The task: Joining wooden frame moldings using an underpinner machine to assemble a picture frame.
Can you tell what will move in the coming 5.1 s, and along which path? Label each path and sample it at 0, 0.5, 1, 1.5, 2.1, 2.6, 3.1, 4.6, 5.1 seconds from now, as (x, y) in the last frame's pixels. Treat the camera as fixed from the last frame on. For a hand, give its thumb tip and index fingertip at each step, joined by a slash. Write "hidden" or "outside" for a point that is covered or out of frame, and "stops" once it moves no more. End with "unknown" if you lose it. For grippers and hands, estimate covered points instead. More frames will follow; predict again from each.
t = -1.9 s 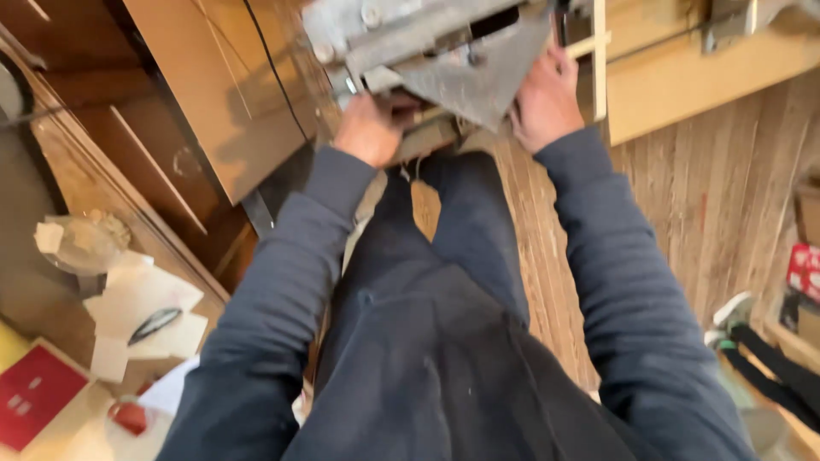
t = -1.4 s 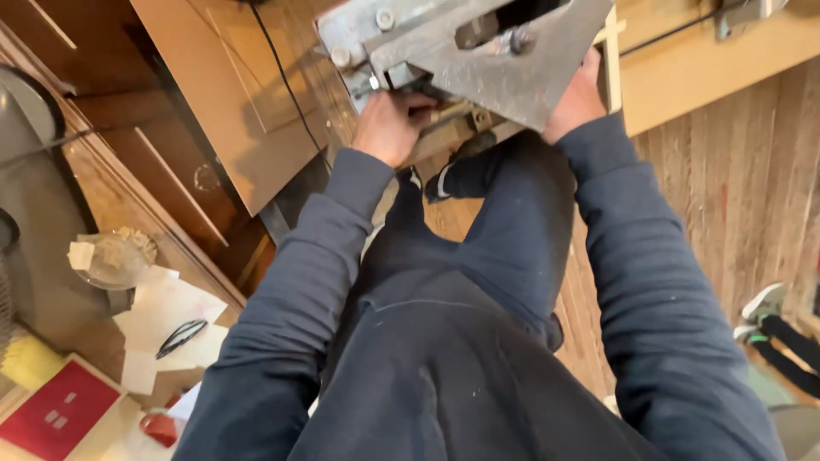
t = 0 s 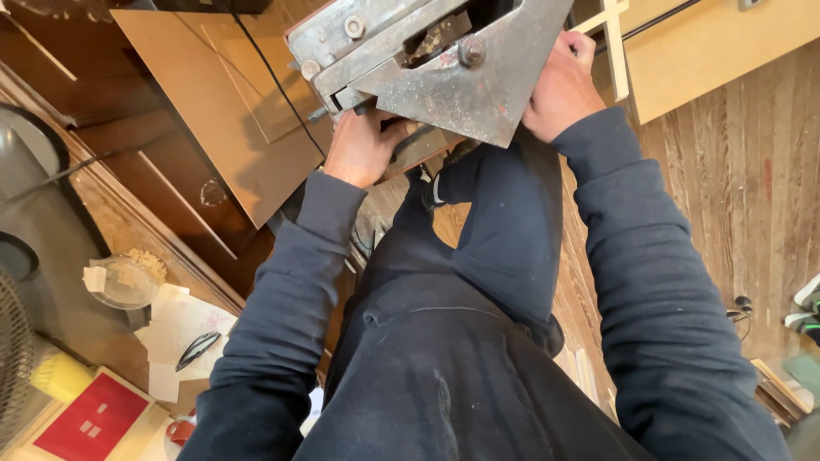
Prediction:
short yellowish wooden molding strip: hidden hidden hidden hidden (414, 125) (419, 124) (419, 121) (428, 114) (395, 131)
left hand: (409, 125)/(407, 114) (408, 126)/(406, 116) (408, 123)/(408, 115) (407, 124)/(409, 116) (410, 120)/(413, 112) (412, 120)/(413, 110) (413, 120)/(414, 110) (417, 115)/(413, 106) (379, 136)/(379, 124)

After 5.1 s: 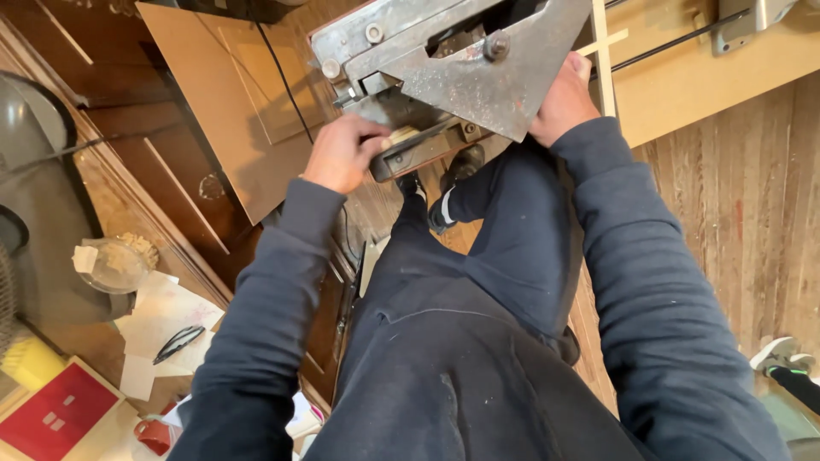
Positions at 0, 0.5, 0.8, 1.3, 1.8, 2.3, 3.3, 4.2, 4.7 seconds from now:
short yellowish wooden molding strip: (401, 136) (387, 136) (315, 185) (354, 236) (598, 243) (629, 7) (669, 5) (667, 37) (623, 40)
thin pale mitered wooden strip: (589, 49) (588, 46) (599, 37) (585, 43) (664, 149) (684, 279) (683, 248) (677, 244) (680, 241)
short pale wooden molding strip: (400, 131) (387, 130) (335, 181) (376, 226) (562, 228) (558, 0) (590, 7) (598, 58) (598, 58)
left hand: (386, 139)/(386, 128) (368, 142)/(371, 132) (313, 161)/(329, 151) (340, 209)/(367, 198) (581, 240)/(595, 223) (650, 73)/(662, 66) (680, 74)/(678, 66) (655, 33)/(651, 29) (625, 44)/(603, 44)
right hand: (513, 102)/(506, 77) (510, 95)/(507, 72) (520, 101)/(510, 73) (506, 102)/(494, 74) (613, 145)/(619, 132) (654, 262)/(661, 254) (651, 239)/(656, 230) (650, 233)/(654, 223) (650, 231)/(654, 222)

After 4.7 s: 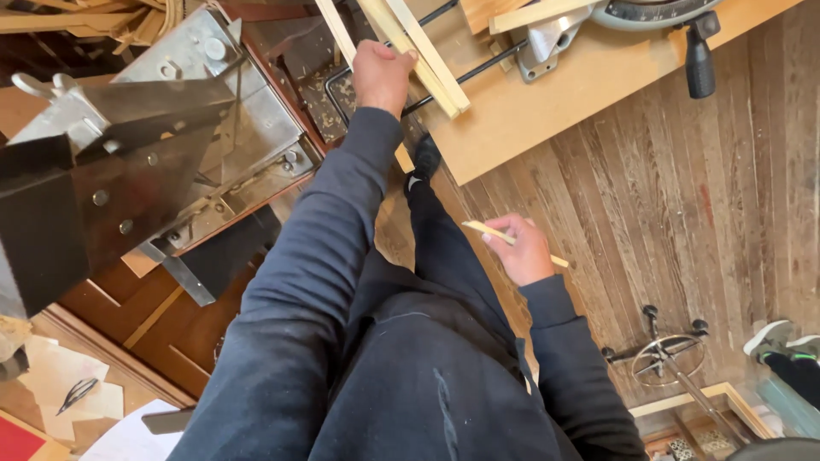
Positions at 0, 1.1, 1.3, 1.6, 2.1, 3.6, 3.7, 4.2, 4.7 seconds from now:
short yellowish wooden molding strip: (409, 55) (277, 294) (247, 306) (234, 325) (207, 338) (161, 341) (157, 343) (187, 325) (218, 329)
thin pale mitered wooden strip: (516, 243) (342, 293) (318, 307) (291, 319) (259, 323) (220, 337) (218, 332) (222, 317) (255, 322)
left hand: (414, 58)/(390, 63) (280, 307)/(284, 284) (256, 314)/(247, 305) (249, 331)/(227, 327) (207, 327)/(214, 323) (157, 326)/(172, 313) (144, 325)/(161, 313) (155, 317)/(178, 296) (209, 326)/(231, 319)
right hand: (486, 237)/(491, 227) (336, 274)/(334, 263) (304, 287)/(305, 275) (276, 294)/(280, 289) (249, 299)/(241, 285) (220, 337)/(217, 322) (238, 341)/(236, 326) (250, 328)/(238, 314) (268, 311)/(266, 285)

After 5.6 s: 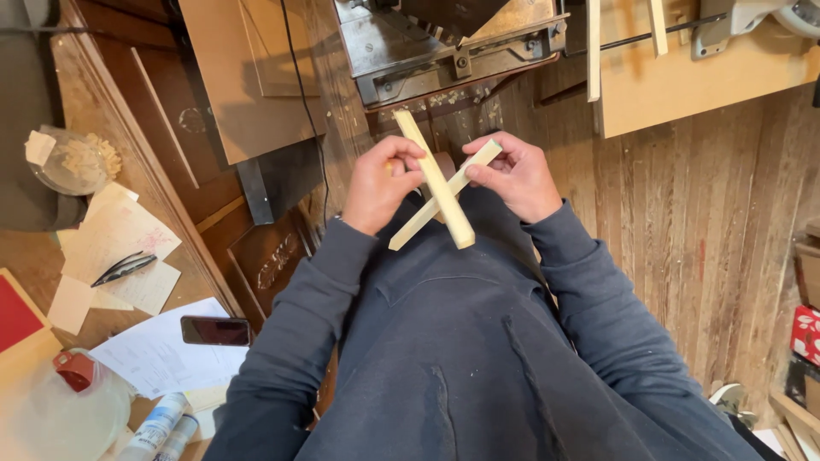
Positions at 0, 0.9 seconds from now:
thin pale mitered wooden strip: (443, 195) (460, 169)
left hand: (423, 180)/(423, 158) (423, 201)/(418, 187)

